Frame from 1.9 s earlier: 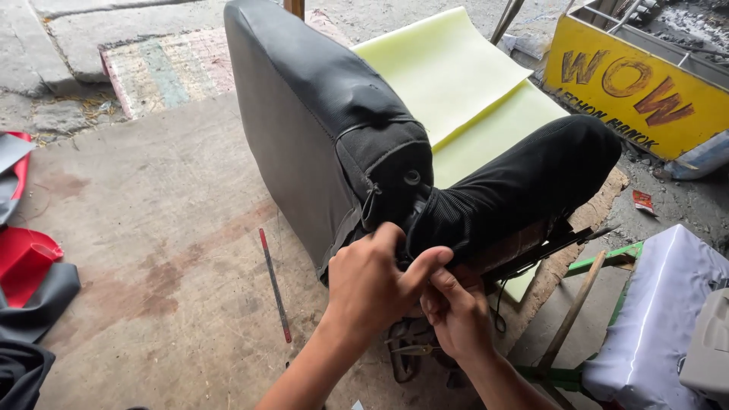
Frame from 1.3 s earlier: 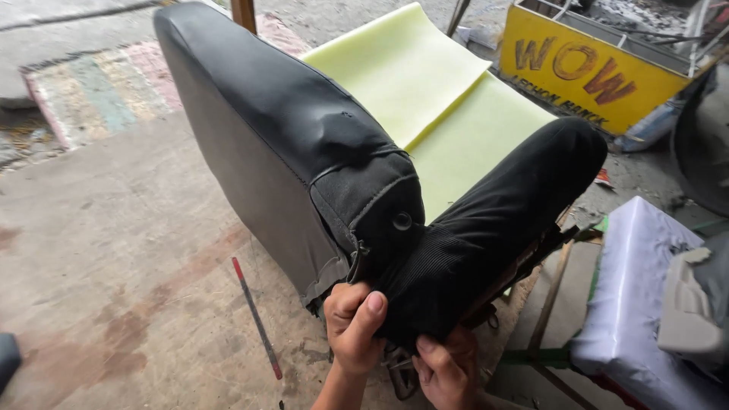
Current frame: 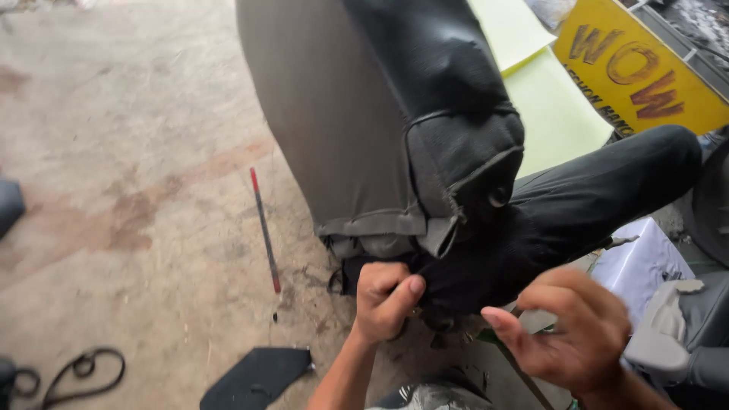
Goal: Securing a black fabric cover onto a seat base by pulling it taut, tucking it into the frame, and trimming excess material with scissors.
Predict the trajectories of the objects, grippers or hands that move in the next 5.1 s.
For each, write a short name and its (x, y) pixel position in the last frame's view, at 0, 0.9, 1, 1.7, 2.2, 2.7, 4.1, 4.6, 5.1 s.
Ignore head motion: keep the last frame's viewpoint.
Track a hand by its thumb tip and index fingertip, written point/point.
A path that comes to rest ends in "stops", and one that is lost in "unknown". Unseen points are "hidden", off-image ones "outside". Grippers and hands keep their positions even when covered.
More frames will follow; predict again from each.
black fabric seat cover: (564, 211) (597, 231) (601, 220) (682, 205) (665, 195) (639, 186) (630, 186) (619, 191) (611, 205)
black drawstring cord: hidden (448, 282) (454, 277) (478, 281) (493, 283) hidden hidden hidden hidden
left hand: (420, 276)/(396, 302) (466, 310)/(464, 295) (476, 307)/(471, 299) (473, 287)/(483, 273) (463, 289)/(458, 283) (433, 303)/(433, 290) (436, 312)/(458, 290) (425, 318)/(448, 286) (425, 307)/(422, 296)
right hand: (491, 308)/(522, 309) (455, 276)/(428, 250) (456, 266)/(429, 248) (466, 252)/(445, 251) (518, 290)/(522, 276) (444, 286)/(429, 280) (414, 280)/(419, 293) (413, 285)/(428, 302) (426, 286)/(425, 315)

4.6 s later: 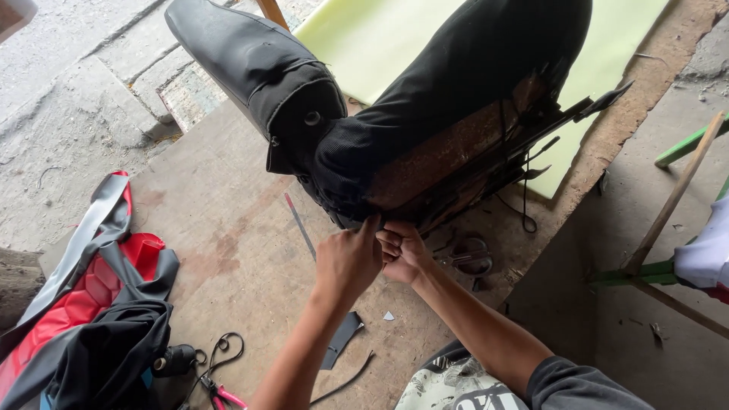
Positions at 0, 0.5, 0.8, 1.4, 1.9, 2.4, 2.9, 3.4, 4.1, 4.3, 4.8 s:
black fabric seat cover: (450, 77) (444, 93) (440, 89) (439, 95) (435, 92) (356, 102) (343, 103) (335, 113) (338, 93) (329, 85) (296, 74)
black drawstring cord: hidden hidden hidden hidden hidden hidden (310, 171) (296, 178) hidden hidden hidden
left hand: (370, 244)/(382, 215) (375, 237)/(375, 230) (377, 233)/(374, 205) (376, 240)/(381, 216) (378, 247)/(375, 223) (331, 194)/(321, 188) (317, 172)/(318, 173) (304, 187)/(306, 189) (322, 153)/(313, 161) (321, 152)/(324, 175) (288, 168)/(285, 188)
right hand: (381, 226)/(401, 236) (386, 223)/(393, 246) (379, 213)/(379, 217) (382, 222)/(383, 224) (387, 215)/(389, 212) (335, 179)/(332, 150) (318, 176)/(300, 157) (318, 173)/(300, 156) (317, 146)/(309, 122) (315, 157)/(310, 133) (311, 166)/(305, 158)

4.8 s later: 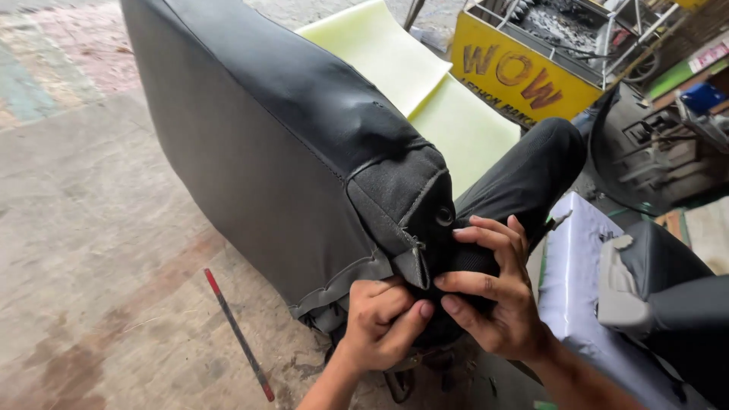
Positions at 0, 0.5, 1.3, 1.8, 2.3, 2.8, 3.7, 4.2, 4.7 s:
black fabric seat cover: (513, 194) (546, 229) (568, 253) (587, 255) (576, 242) (572, 224) (637, 242) (662, 254) (636, 232)
black drawstring cord: hidden hidden (405, 298) (419, 297) (436, 296) (457, 295) (532, 339) (560, 345) outside
left hand: (427, 299)/(396, 324) (411, 310)/(398, 297) (419, 315)/(416, 338) (442, 335)/(443, 363) (471, 321)/(460, 360) (479, 302)/(475, 345) (528, 378)/(545, 350) (598, 386)/(569, 358) outside
right hand: (447, 296)/(437, 284) (431, 306)/(434, 294) (448, 322)/(439, 312) (464, 338)/(461, 326) (474, 313)/(452, 290) (481, 292)/(458, 304) (459, 305)/(465, 286) (481, 312)/(482, 270) (465, 289)/(465, 250)

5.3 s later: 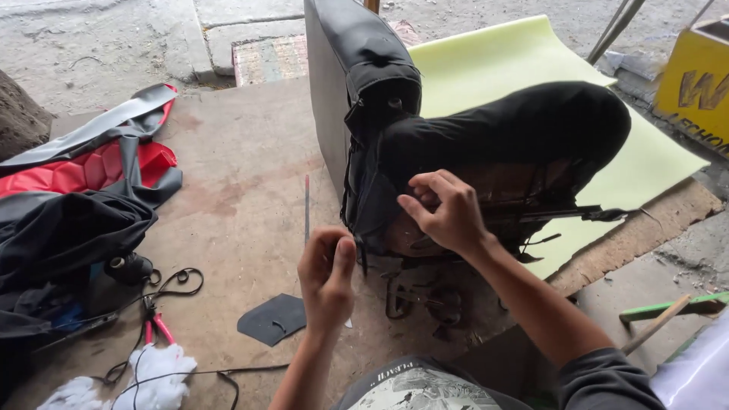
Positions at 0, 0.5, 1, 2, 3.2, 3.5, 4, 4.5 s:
black fabric seat cover: (501, 128) (510, 129) (516, 122) (513, 122) (506, 125) (510, 126) stops
black drawstring cord: (362, 253) hidden hidden (388, 197) (408, 202) (414, 199) (422, 194) hidden
left hand: (345, 236)/(354, 241) (397, 196)/(391, 202) (393, 207)/(391, 195) (387, 208)/(386, 201) (395, 213)/(391, 196) (410, 190)/(414, 185) (410, 208)/(406, 184) (400, 186)/(386, 192)
right hand: (401, 198)/(410, 184) (392, 225)/(396, 221) (405, 197)/(411, 187) (403, 202)/(405, 202) (419, 202)/(421, 218) (426, 204)/(430, 226) (438, 167)/(436, 181) (430, 168)/(417, 150)

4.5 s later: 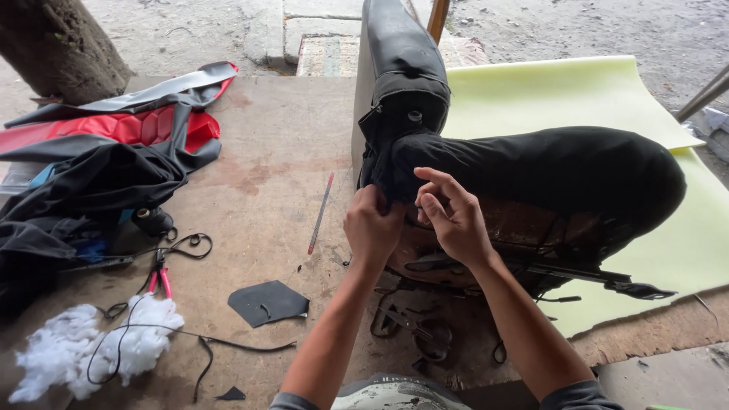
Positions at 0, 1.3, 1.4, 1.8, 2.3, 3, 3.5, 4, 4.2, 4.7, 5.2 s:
black fabric seat cover: (530, 165) (529, 172) (527, 168) (528, 168) (525, 176) (510, 160) (504, 163) (493, 153) (495, 151) (490, 138) (486, 145)
black drawstring cord: hidden (386, 222) hidden hidden hidden hidden hidden (388, 205) (384, 208) (376, 213) (371, 198)
left hand: (399, 206)/(383, 207) (389, 216)/(383, 222) (384, 215)/(381, 222) (411, 222)/(397, 231) (394, 234)/(392, 252) (396, 224)/(397, 238) (394, 238)/(393, 252) (371, 221)/(373, 246) (377, 217)/(380, 239) (356, 231)/(346, 247) (345, 213)/(340, 236)
right hand: (426, 195)/(416, 173) (398, 218)/(402, 195) (404, 230)/(405, 207) (400, 259)/(399, 264) (393, 203)/(421, 155) (393, 203)/(393, 188) (386, 204)/(389, 193) (411, 199)/(417, 185) (421, 191)/(417, 186) (431, 181)/(426, 181) (425, 191)/(423, 194)

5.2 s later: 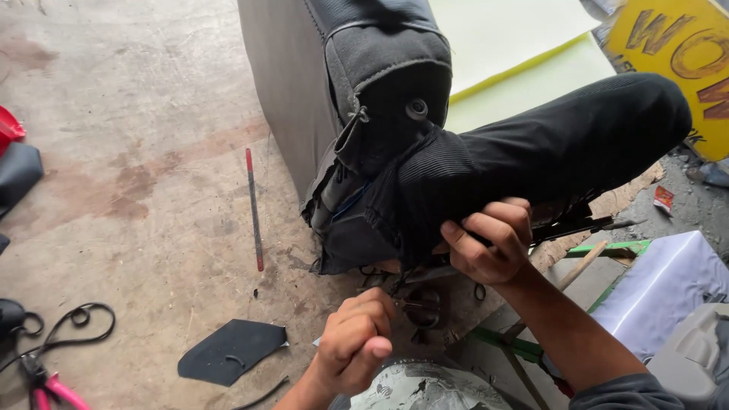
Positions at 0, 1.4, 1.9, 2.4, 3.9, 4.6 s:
black fabric seat cover: (535, 154) (559, 196) (523, 181) (529, 202) (515, 161) (574, 190)
black drawstring cord: (399, 282) (459, 353) (416, 335) (391, 325) (387, 292) (411, 293)
left hand: (386, 343)/(371, 350) outside unknown
right hand: (453, 228)/(447, 230) (445, 260)/(425, 290) (438, 251)/(442, 279) (431, 270)/(434, 315) (409, 256)/(402, 258) (446, 272)/(427, 274)

